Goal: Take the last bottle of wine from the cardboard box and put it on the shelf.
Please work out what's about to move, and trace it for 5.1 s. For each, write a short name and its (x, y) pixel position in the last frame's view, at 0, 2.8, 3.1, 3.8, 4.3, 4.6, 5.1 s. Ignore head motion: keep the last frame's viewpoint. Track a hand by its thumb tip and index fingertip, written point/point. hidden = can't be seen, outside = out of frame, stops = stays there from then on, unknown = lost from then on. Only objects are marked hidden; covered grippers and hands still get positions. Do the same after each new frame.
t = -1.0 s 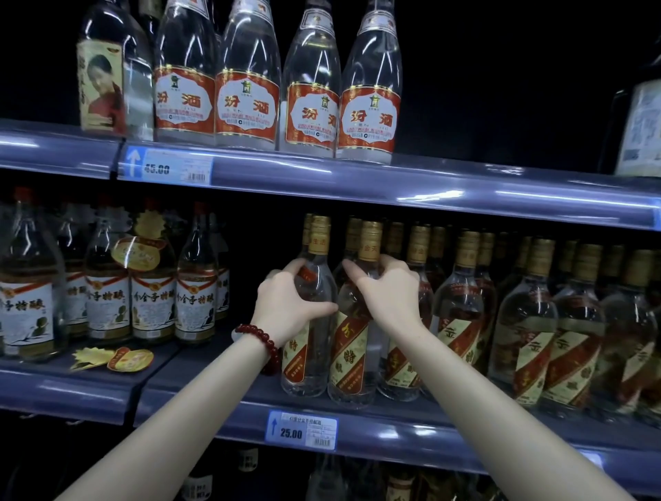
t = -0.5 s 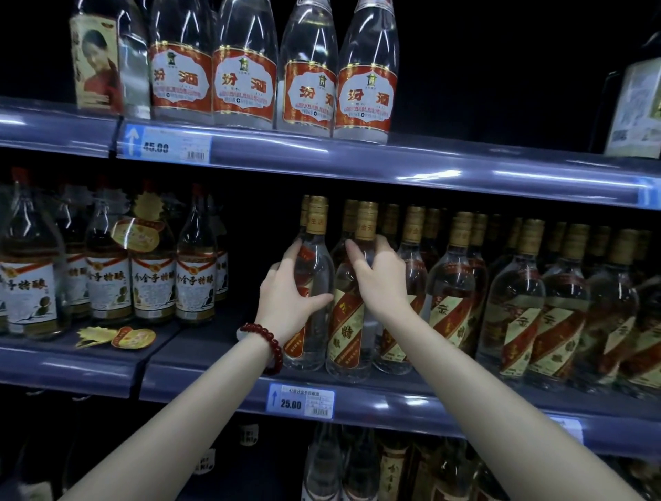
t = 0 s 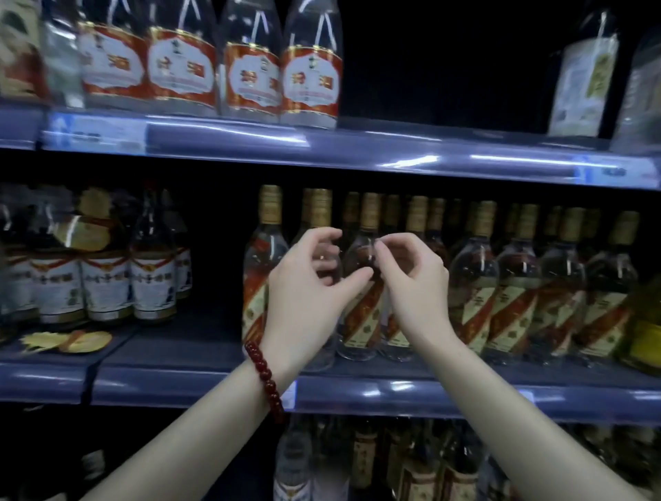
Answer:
clear liquor bottle with gold cap and red-striped label: hidden hidden hidden outside (521, 385) (379, 356) (183, 268)

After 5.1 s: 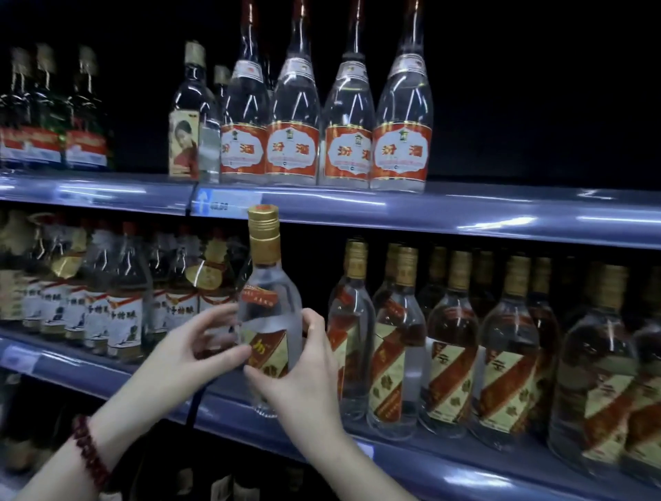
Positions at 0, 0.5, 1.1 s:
clear liquor bottle with gold cap and red-striped label: (270, 318) (284, 314) (294, 321)
left hand: (255, 361)/(253, 306) (279, 367)/(275, 321) (284, 359)/(276, 328)
right hand: (243, 362)/(295, 304) (263, 345)/(306, 299) (270, 346)/(322, 315)

